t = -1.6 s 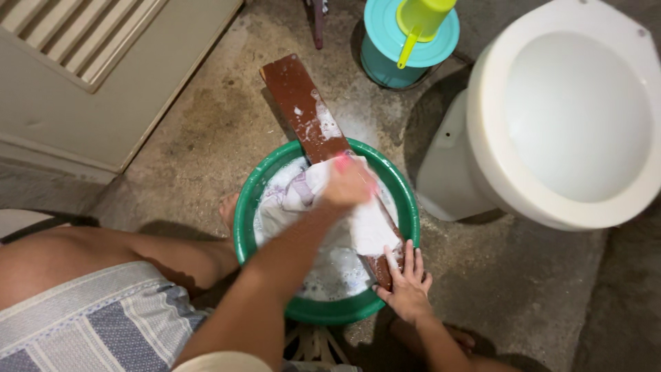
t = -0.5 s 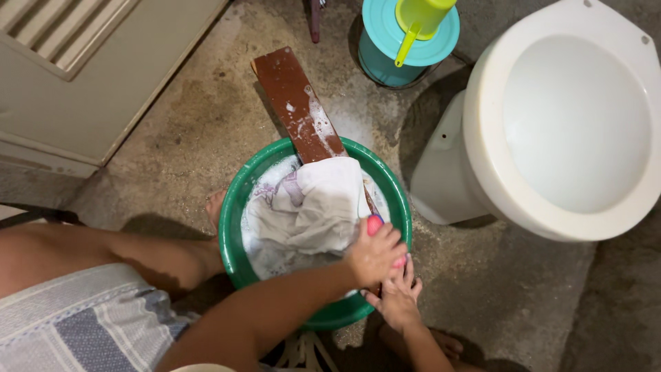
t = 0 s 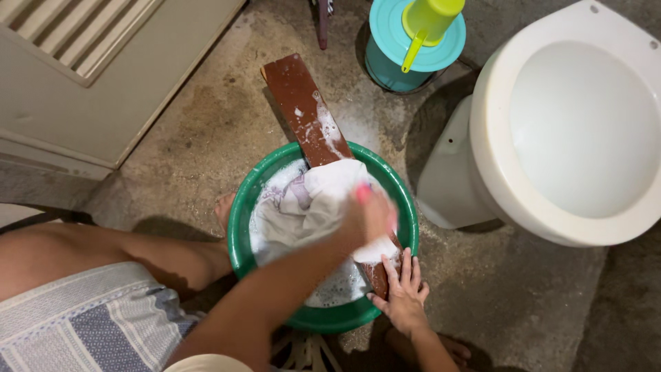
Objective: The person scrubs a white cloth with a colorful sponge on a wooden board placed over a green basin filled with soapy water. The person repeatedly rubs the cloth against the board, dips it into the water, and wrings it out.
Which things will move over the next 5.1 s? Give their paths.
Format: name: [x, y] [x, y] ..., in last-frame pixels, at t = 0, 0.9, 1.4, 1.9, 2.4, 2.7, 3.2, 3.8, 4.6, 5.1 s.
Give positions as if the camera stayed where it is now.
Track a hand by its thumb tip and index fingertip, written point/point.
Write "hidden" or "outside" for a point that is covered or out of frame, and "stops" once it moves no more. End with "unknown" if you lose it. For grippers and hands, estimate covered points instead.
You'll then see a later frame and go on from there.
rainbow striped sponge: [374, 209] [363, 228] [348, 224] [299, 204] [303, 231] [306, 258] [329, 221] [379, 320] outside [333, 317]
white cloth: [328, 205] [330, 204] [336, 237] [342, 252] [339, 254] [344, 264] [326, 286] outside outside outside
left hand: [383, 214]/[383, 199] [372, 249]/[373, 237] [363, 250]/[362, 231] [324, 217]/[308, 192] [319, 248]/[309, 227] [315, 271]/[315, 258] [332, 209]/[350, 207] [370, 359]/[433, 302] outside/[462, 361] outside/[364, 295]
right hand: [370, 299]/[385, 257] [370, 299]/[387, 255] [371, 301]/[387, 259] [384, 266]/[388, 256] [372, 273]/[379, 274] [377, 273]/[378, 274] [378, 280]/[381, 281] [439, 341]/[428, 314] outside outside

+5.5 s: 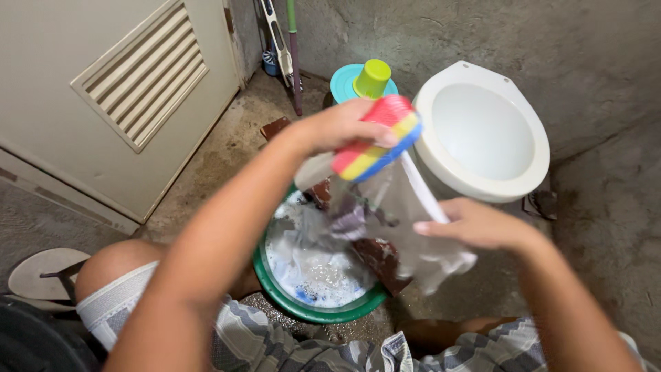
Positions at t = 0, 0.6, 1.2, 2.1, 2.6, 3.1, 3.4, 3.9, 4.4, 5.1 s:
rainbow striped sponge: [378, 138] [313, 176] [316, 194] [339, 211] [341, 232] [341, 204] [329, 153] [300, 161] [365, 240] [377, 247]
white cloth: [398, 217] [371, 203] [420, 141] [410, 177] [421, 189] [430, 200] [433, 185] [378, 211] [355, 232] [351, 234]
brown wooden board: [341, 210] [341, 210] [341, 210] [352, 223] [353, 234] stops
left hand: [392, 149]/[394, 138] [318, 163]/[321, 167] [319, 181]/[325, 186] [336, 201]/[335, 212] [333, 221]/[338, 229] [338, 187]/[345, 192] [321, 128]/[345, 134] [299, 149]/[308, 152] [385, 258]/[382, 238] [391, 268]/[390, 246]
right hand: [421, 226]/[423, 230] [404, 170]/[382, 183] [486, 132]/[452, 130] [455, 152]/[436, 143] [460, 166]/[438, 155] [477, 174]/[451, 157] [495, 163]/[479, 121] [408, 216]/[405, 208] [388, 249]/[374, 246] [391, 259]/[377, 255]

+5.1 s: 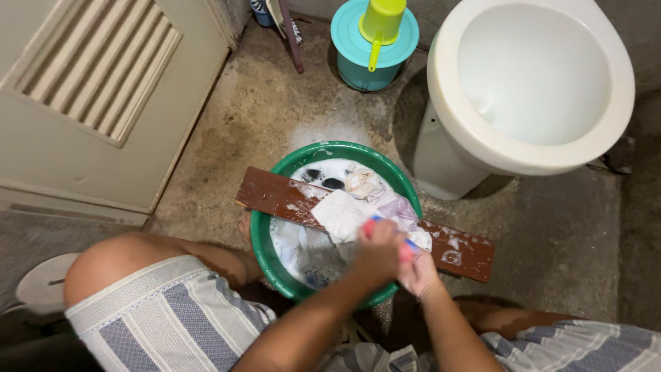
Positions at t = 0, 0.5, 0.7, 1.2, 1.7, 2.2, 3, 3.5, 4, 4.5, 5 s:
rainbow striped sponge: [389, 238] [391, 237] [369, 225] [395, 240] [379, 225] [334, 200] [365, 231] [283, 197] [305, 198] [342, 212] [323, 221]
white cloth: [362, 220] [362, 221] [368, 225] [360, 222] [364, 220] [379, 227] [372, 219] [368, 221] [360, 222] [395, 186] [390, 214]
left hand: [407, 261]/[404, 236] [408, 255]/[400, 233] [386, 237]/[380, 216] [411, 252]/[402, 231] [391, 235]/[384, 217] [362, 204]/[345, 190] [379, 249]/[373, 235] [312, 209]/[291, 188] [321, 186]/[313, 181] [352, 197]/[365, 187] [330, 204]/[342, 209]
right hand: [410, 241]/[394, 237] [410, 243]/[393, 240] [404, 242]/[390, 238] [402, 241]/[386, 237] [404, 238]/[387, 234] [404, 238]/[388, 235] [408, 233]/[386, 232] [411, 222]/[387, 221] [378, 210]/[369, 202] [426, 167]/[407, 143] [442, 180]/[425, 167]

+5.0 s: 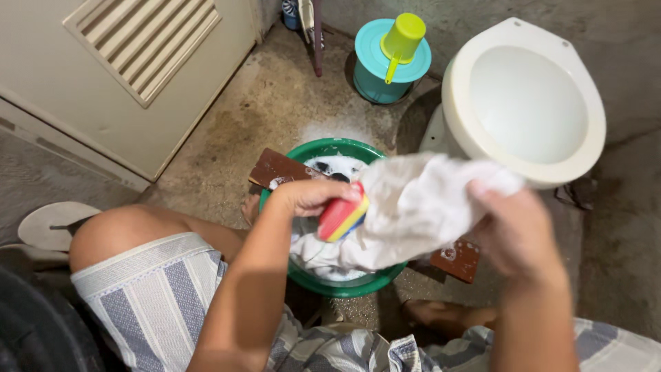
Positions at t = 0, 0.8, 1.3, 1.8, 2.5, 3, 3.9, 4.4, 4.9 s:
rainbow striped sponge: [343, 212] [320, 236] [331, 241] [328, 241] [335, 230] [328, 180] [316, 63] [335, 167] [337, 213]
white cloth: [413, 212] [355, 251] [360, 251] [351, 249] [384, 245] [432, 205] [416, 93] [387, 205] [371, 226]
left hand: [354, 196]/[361, 204] [340, 250]/[329, 224] [340, 252]/[332, 239] [335, 250]/[329, 236] [352, 211]/[354, 215] [324, 149]/[352, 162] outside/[340, 24] [346, 133]/[356, 145] [358, 199]/[354, 206]
right hand: [476, 184]/[459, 171] [356, 270]/[359, 272] [364, 269]/[365, 273] [352, 258]/[356, 269] [423, 226]/[398, 218] [519, 212]/[472, 148] [514, 41]/[447, 15] [441, 201]/[436, 179] [402, 250]/[404, 234]

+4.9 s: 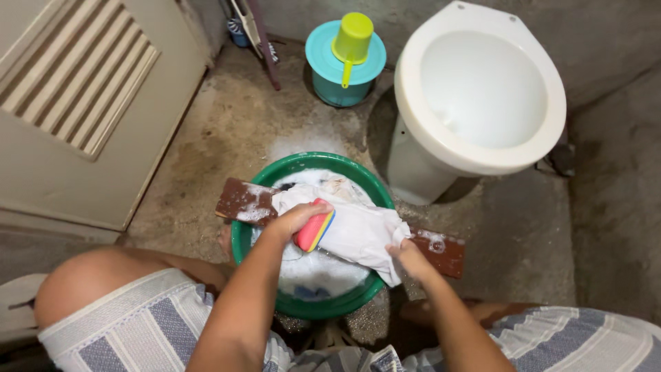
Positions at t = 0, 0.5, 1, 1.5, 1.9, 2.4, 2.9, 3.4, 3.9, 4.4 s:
rainbow striped sponge: [314, 225] [300, 213] [304, 211] [351, 217] [379, 225] [335, 203] [305, 194] [331, 212] [378, 235] [282, 200]
white cloth: [351, 229] [355, 233] [354, 234] [349, 227] [339, 225] [351, 229] [357, 231] [351, 233] [337, 227] [345, 229]
left hand: [331, 206]/[330, 214] [302, 184]/[309, 188] [321, 207]/[308, 197] [370, 228]/[368, 205] [401, 236]/[391, 216] [351, 206]/[339, 195] [327, 200]/[316, 190] [346, 212]/[334, 198] [397, 251]/[389, 230] [296, 198]/[282, 194]
right hand: [387, 247]/[387, 230] [384, 233]/[378, 220] [383, 254]/[385, 235] [383, 260]/[379, 245] [383, 254]/[376, 243] [381, 260]/[377, 244] [379, 259]/[377, 244] [381, 261]/[377, 244] [384, 249]/[376, 242] [380, 240]/[375, 225]

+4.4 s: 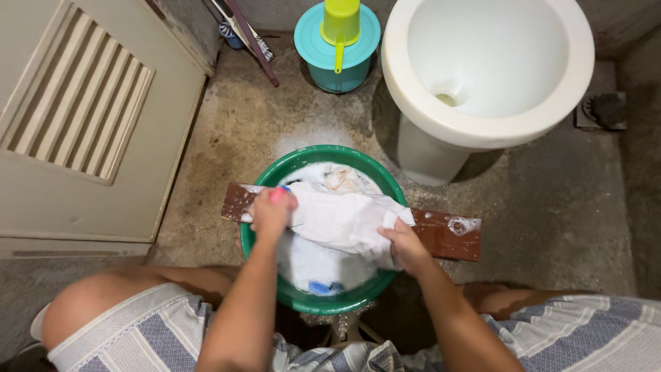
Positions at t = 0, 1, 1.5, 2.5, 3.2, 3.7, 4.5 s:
rainbow striped sponge: [277, 198] [369, 226] [309, 218] [358, 230] [347, 225] [385, 240] [295, 207]
left hand: [289, 195]/[277, 192] [388, 233]/[379, 223] [330, 213]/[314, 205] [372, 241]/[360, 231] [363, 229]/[355, 218] [401, 244]/[389, 231] [322, 209]/[304, 197]
right hand: [379, 228]/[375, 211] [402, 227]/[394, 212] [402, 224]/[394, 212] [404, 225]/[396, 216] [403, 225]/[396, 216] [396, 228]/[391, 215] [381, 227]/[376, 223]

